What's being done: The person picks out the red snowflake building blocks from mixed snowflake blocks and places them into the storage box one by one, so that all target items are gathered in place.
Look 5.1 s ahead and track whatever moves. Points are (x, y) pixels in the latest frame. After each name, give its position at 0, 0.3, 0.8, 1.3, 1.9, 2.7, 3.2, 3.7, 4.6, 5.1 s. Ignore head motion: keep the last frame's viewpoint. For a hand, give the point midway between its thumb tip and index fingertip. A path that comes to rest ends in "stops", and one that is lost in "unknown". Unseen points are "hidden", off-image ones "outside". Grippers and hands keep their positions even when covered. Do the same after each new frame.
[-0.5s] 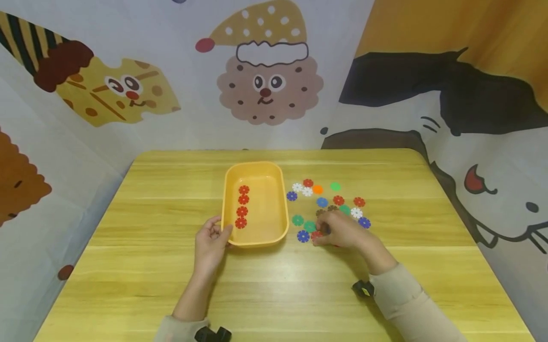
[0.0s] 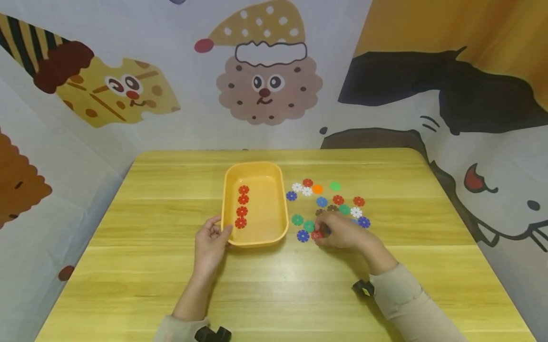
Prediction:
red snowflake block: (317, 236) (316, 234) (317, 235) (316, 228) (304, 216) (279, 211) (259, 213) (248, 217) (241, 236) (242, 235)
right hand: (319, 240) (318, 240) (317, 238) (314, 234) (302, 222) (277, 215) (258, 216) (247, 222) (242, 231) (262, 211)

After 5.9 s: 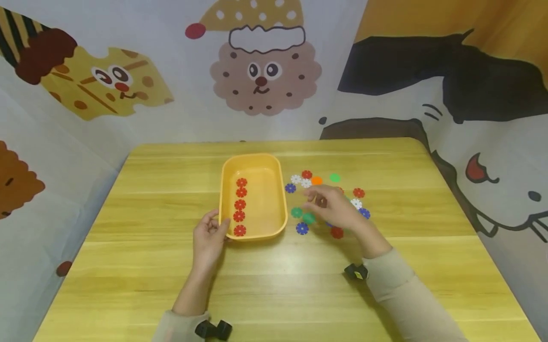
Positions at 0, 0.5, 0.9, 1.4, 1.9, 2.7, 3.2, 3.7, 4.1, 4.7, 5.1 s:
red snowflake block: (337, 232) (337, 232) (337, 232) (337, 231) (339, 226) (336, 223) (325, 200) (301, 183) (286, 177) (265, 170) (257, 176)
right hand: (305, 202) (323, 210) (329, 223) (337, 234) (340, 230) (335, 228) (324, 205) (300, 186) (284, 179) (262, 172) (255, 176)

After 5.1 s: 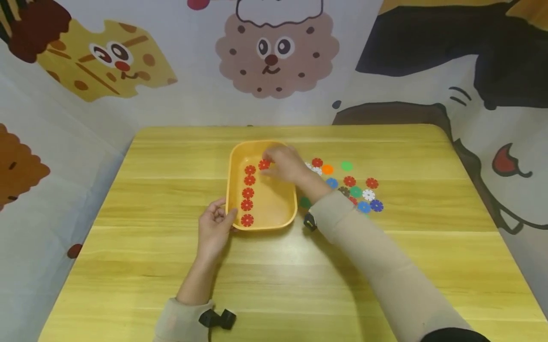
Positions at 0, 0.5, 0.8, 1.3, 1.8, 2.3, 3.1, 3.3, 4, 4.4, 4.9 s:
right hand: (263, 165) (262, 161) (265, 157) (292, 148) (316, 148) (320, 157) (322, 161) (322, 160) (322, 161) (319, 160) (311, 158)

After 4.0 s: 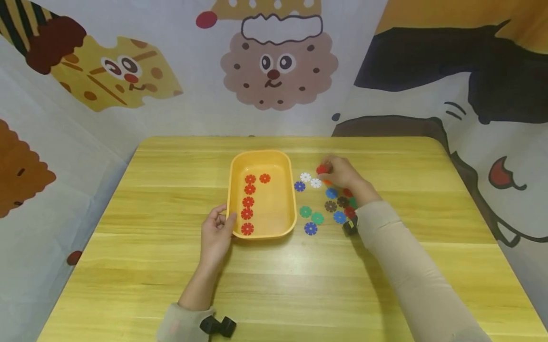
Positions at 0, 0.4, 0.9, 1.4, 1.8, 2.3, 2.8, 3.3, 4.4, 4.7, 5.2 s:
red snowflake block: (322, 169) (320, 169) (312, 165) (300, 169) (287, 169) (268, 172) (263, 181) (262, 190) stops
right hand: (322, 170) (319, 169) (311, 167) (298, 171) (285, 171) (266, 174) (261, 184) (262, 188) (294, 170) (304, 172) (318, 173)

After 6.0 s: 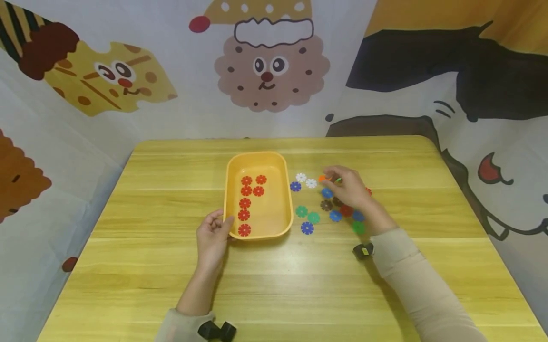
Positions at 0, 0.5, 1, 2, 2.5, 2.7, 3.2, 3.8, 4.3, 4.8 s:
red snowflake block: hidden hidden (345, 190) (346, 186) (342, 181) (338, 181) (323, 181) (297, 177) (276, 182) (261, 191)
right hand: (325, 177) (333, 181) (343, 188) (345, 189) (340, 184) (335, 183) (321, 184) (296, 180) (273, 184) (259, 195)

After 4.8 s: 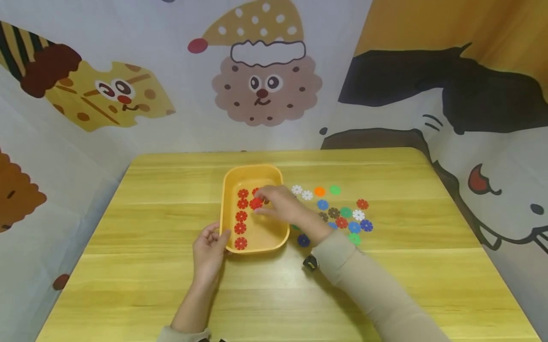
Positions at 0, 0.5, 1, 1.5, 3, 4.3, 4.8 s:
red snowflake block: (257, 202) (256, 212) stops
right hand: (256, 207) (254, 212) (257, 196) (272, 188) (311, 195) (343, 223) (344, 224)

